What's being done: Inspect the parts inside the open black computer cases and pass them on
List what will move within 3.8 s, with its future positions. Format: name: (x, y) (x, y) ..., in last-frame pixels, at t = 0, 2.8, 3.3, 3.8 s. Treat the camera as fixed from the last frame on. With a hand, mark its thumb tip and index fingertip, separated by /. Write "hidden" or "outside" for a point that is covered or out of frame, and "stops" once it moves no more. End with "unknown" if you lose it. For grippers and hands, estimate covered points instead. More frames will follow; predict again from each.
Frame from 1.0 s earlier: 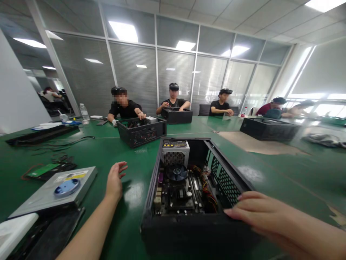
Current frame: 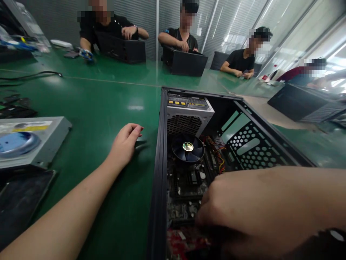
open black computer case: (227, 184) (95, 17) stops
open black computer case: (308, 107) (308, 107) (256, 110) (220, 113)
left hand: (140, 127)/(143, 131) (111, 124)/(112, 119) (140, 129)/(139, 126) (126, 122)/(124, 118)
right hand: (231, 253)/(215, 247) (129, 110)/(132, 88) unknown

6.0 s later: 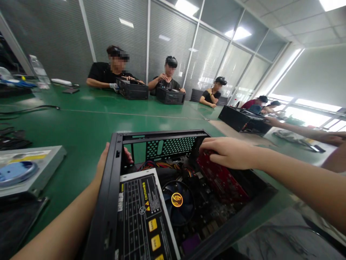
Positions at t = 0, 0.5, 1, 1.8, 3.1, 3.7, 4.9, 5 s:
open black computer case: (176, 199) (170, 192) (137, 150) (156, 95) stops
right hand: (210, 156)/(201, 156) (199, 163)/(193, 151) (169, 204)/(148, 213) (139, 158)/(140, 155) (211, 146)/(211, 145) (200, 150)/(201, 145) (204, 149)/(204, 142) (204, 149)/(203, 143)

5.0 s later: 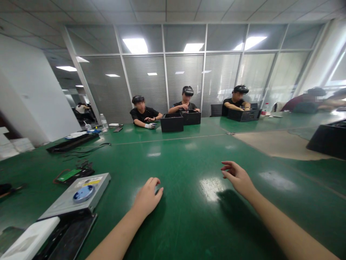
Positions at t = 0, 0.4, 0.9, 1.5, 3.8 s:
right hand: (223, 171)/(223, 164) (220, 174)/(219, 167) (220, 174)/(220, 169) (218, 175)/(216, 171) unknown

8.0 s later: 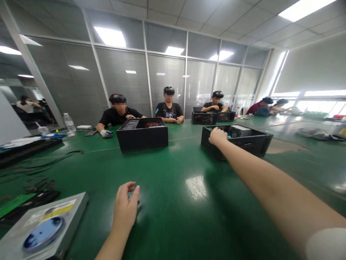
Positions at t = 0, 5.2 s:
left hand: (138, 186)/(136, 184) outside/(169, 244)

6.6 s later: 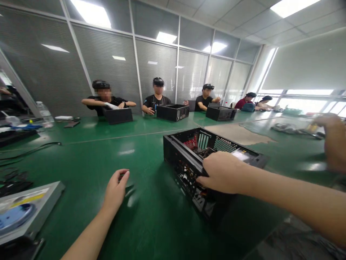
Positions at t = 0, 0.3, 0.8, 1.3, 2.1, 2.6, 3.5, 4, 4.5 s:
open black computer case: (211, 170) (212, 214) (207, 199) (209, 200) (213, 204) (160, 162) (114, 126) stops
open black computer case: hidden (280, 135) (280, 135) (280, 135) (280, 135) (280, 135) (280, 135) (207, 134) hidden
left hand: (129, 172)/(129, 172) (124, 171)/(130, 171) (133, 172)/(137, 172) (134, 173)/(138, 173) (133, 174)/(138, 174) (114, 171)/(119, 167) (112, 176)/(112, 173) (125, 176)/(124, 174) (124, 175)/(124, 174)
right hand: (196, 181)/(210, 179) (174, 179)/(181, 177) (176, 158)/(176, 160) (180, 158)/(179, 161) (182, 163)/(178, 159) unknown

